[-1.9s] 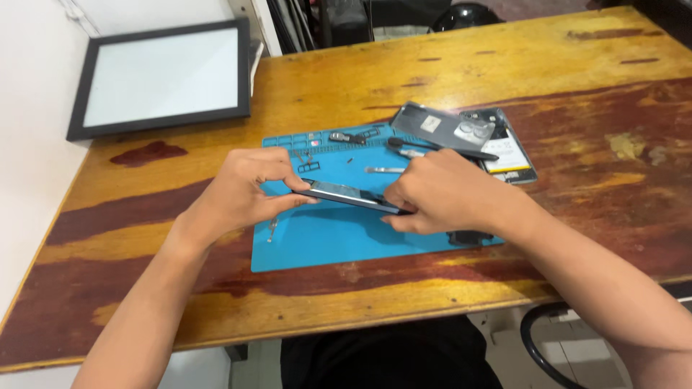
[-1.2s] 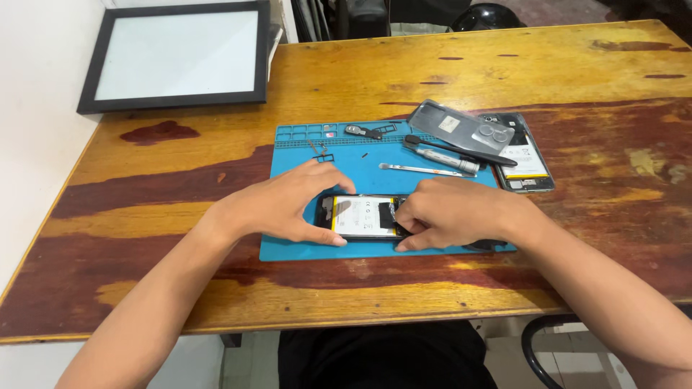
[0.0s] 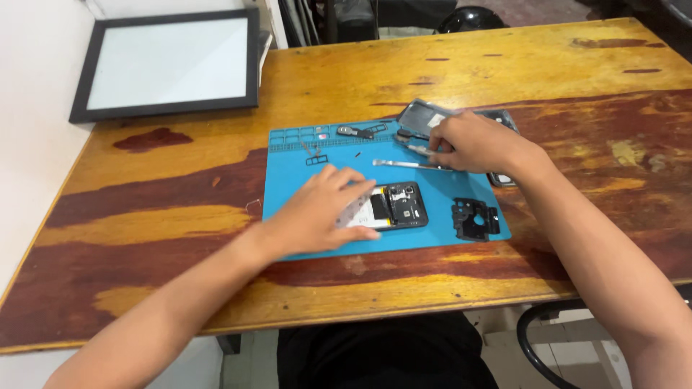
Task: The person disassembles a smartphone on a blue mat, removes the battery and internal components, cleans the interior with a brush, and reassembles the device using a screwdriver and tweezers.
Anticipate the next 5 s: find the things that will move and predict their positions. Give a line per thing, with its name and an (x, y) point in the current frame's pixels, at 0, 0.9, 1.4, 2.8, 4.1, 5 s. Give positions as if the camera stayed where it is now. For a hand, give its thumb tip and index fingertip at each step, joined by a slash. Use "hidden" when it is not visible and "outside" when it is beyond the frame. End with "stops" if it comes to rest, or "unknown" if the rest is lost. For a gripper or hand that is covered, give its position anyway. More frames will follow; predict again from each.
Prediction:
silver precision screwdriver: (424, 149) (461, 86) (457, 119) (454, 122) (449, 132) (413, 190)
left hand: (371, 239)/(370, 188) (359, 246)/(377, 189) (364, 223)/(383, 178) (421, 216)/(410, 185) (382, 239)/(378, 189) (341, 235)/(344, 186)
right hand: (434, 163)/(438, 153) (465, 91)/(484, 101) (441, 140)/(457, 127) (439, 138)/(456, 127) (439, 152)/(453, 138) (416, 228)/(393, 173)

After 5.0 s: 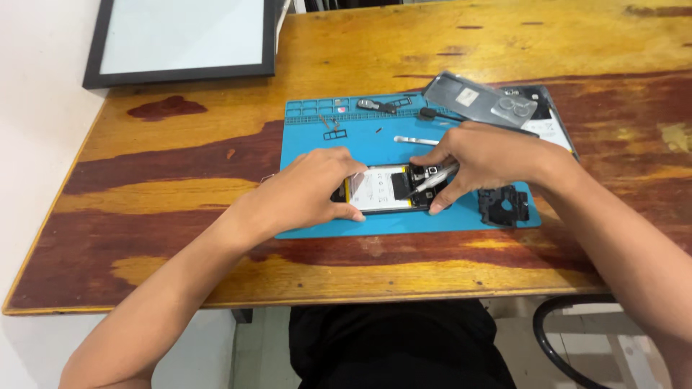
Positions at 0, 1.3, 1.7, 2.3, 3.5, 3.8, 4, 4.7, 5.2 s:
opened smartphone with exposed battery: (387, 188) (375, 158) stops
silver precision screwdriver: (436, 179) (438, 145) (418, 144) (429, 126) (410, 177) (400, 184) (395, 185) (399, 166) (370, 189)
small black speaker module: (376, 106) (379, 108) (369, 126) (389, 116) (382, 184) (374, 192) (366, 194) (356, 167) (338, 182)
left hand: (358, 223)/(362, 173) (377, 112)/(378, 111) (366, 129)/(369, 135) (391, 181)/(387, 144) (368, 180)/(369, 200) (373, 187)/(360, 206) (364, 187)/(356, 210) (349, 156)/(353, 183) (335, 168)/(323, 200)
right hand: (435, 218)/(413, 161) (438, 158)/(428, 137) (401, 158)/(397, 135) (409, 134)/(409, 113) (398, 192)/(387, 176) (389, 201)/(379, 189) (380, 206)/(374, 193) (376, 179)/(377, 163) (375, 189)/(362, 177)

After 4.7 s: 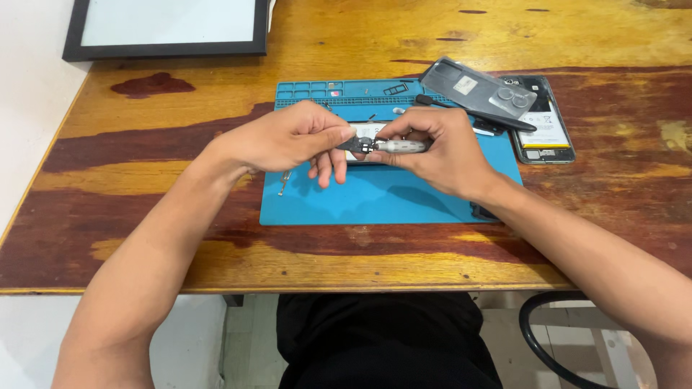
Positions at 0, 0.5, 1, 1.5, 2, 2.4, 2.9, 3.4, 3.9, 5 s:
silver precision screwdriver: (401, 146) (370, 168) (375, 168) (378, 161) (370, 172) (375, 177) (372, 173) (367, 186) (378, 187) (396, 172)
small black speaker module: (356, 145) (337, 160) (335, 167) (338, 167) (342, 160) (340, 165) (340, 161) stops
left hand: (348, 133)/(352, 162) (334, 145)/(321, 178) (325, 152)/(313, 180) (329, 148)/(319, 175) (336, 141)/(319, 173) (329, 144)/(319, 171) (331, 144)/(320, 170) (333, 142)/(318, 169) (335, 143)/(321, 169) (333, 142)/(315, 166)
right hand: (376, 158)/(378, 141) (374, 169)/(361, 156) (383, 178)/(367, 167) (375, 175)/(357, 162) (377, 169)/(362, 155) (382, 178)/(370, 166) (377, 180)/(360, 166) (373, 188)/(371, 170) (382, 196)/(375, 177) (388, 194)/(401, 169)

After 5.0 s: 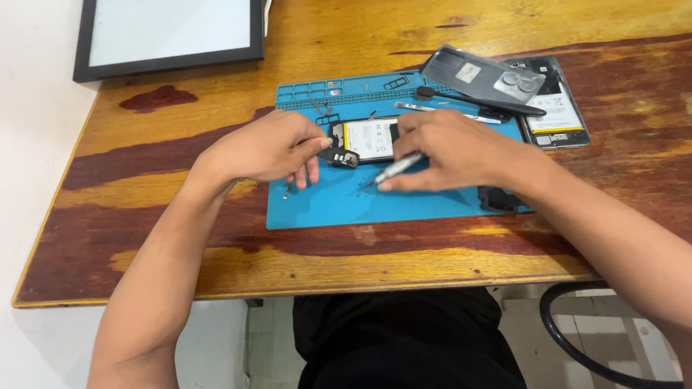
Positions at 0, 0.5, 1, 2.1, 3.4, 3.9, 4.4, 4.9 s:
opened smartphone with exposed battery: (381, 138) (381, 138) (381, 138) (381, 138) (381, 138) (383, 145) (377, 156) (375, 157)
silver precision screwdriver: (398, 168) (393, 159) (394, 161) (373, 169) (426, 63) (465, 79) (491, 119) (483, 135)
small black speaker module: (339, 158) (340, 161) (340, 166) (342, 162) (255, 147) stops
black cleaning brush: (482, 102) (482, 102) (482, 102) (482, 102) (482, 102) (482, 102) (514, 128) (505, 139)
left hand: (331, 142)/(316, 167) (329, 146)/(315, 175) (326, 151)/(326, 165) (338, 144)/(334, 166) (358, 154)/(368, 111) (366, 159)/(381, 125) (357, 187)/(364, 138) (356, 185)/(363, 138)
right hand: (390, 191)/(404, 165) (391, 173)/(394, 156) (392, 173)/(392, 158) (384, 176)/(362, 163) (432, 69)/(427, 54) (456, 107)/(468, 89) (489, 140)/(493, 137) (483, 153)/(494, 155)

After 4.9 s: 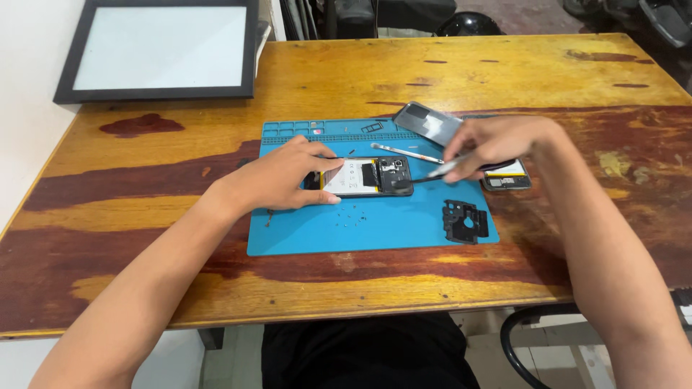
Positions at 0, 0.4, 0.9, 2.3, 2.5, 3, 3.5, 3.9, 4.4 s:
silver precision screwdriver: (448, 166) (432, 170) (438, 159) (412, 160) (415, 155) (430, 141) (379, 151) (362, 156) (373, 167)
black cleaning brush: (467, 170) (450, 174) (442, 167) (407, 164) (409, 154) (423, 148) (370, 153) (345, 157) (363, 173)
left hand: (336, 205)/(343, 164) (337, 203)/(343, 162) (337, 204)/(343, 163) (341, 212)/(331, 155) (348, 214)/(342, 152) (345, 204)/(352, 170) (341, 201)/(349, 169) (308, 202)/(306, 148) (306, 202)/(307, 152)
right hand: (448, 182)/(457, 185) (433, 186)/(444, 190) (436, 171)/(445, 177) (411, 173)/(423, 174) (415, 168)/(421, 163) (427, 157)/(418, 149) (384, 162)/(380, 154) (368, 166)/(364, 155) (367, 176)/(363, 174)

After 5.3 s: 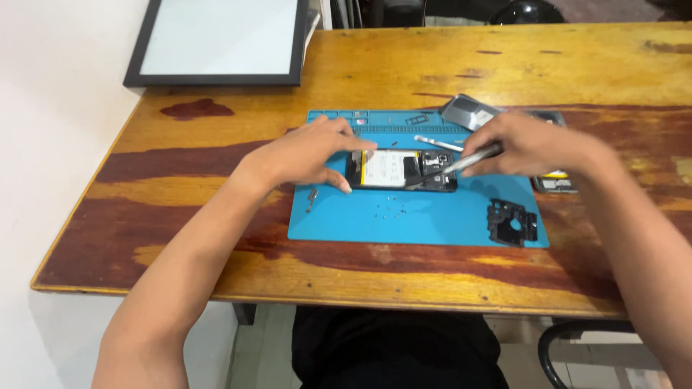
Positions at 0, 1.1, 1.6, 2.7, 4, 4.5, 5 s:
silver precision screwdriver: (468, 161) (475, 162) (504, 156) (520, 93) (473, 97) (471, 100) (482, 109)
black cleaning brush: (456, 166) (464, 168) (491, 164) (522, 80) (458, 75) (450, 92) (475, 115)
translucent phone back cover: (476, 113) (476, 113) (476, 113) (489, 114) (367, 103) (368, 110) (384, 130)
left hand: (345, 193)/(374, 147) (345, 192)/(373, 147) (343, 190)/(370, 145) (342, 189)/(371, 145) (351, 96)/(366, 95) (339, 105)/(406, 77) (389, 133)/(391, 102)
right hand: (462, 177)/(462, 175) (471, 180)/(477, 177) (499, 176)/(502, 167) (498, 125)/(523, 108) (448, 99)/(468, 122) (447, 102)/(464, 120) (477, 123)/(490, 123)

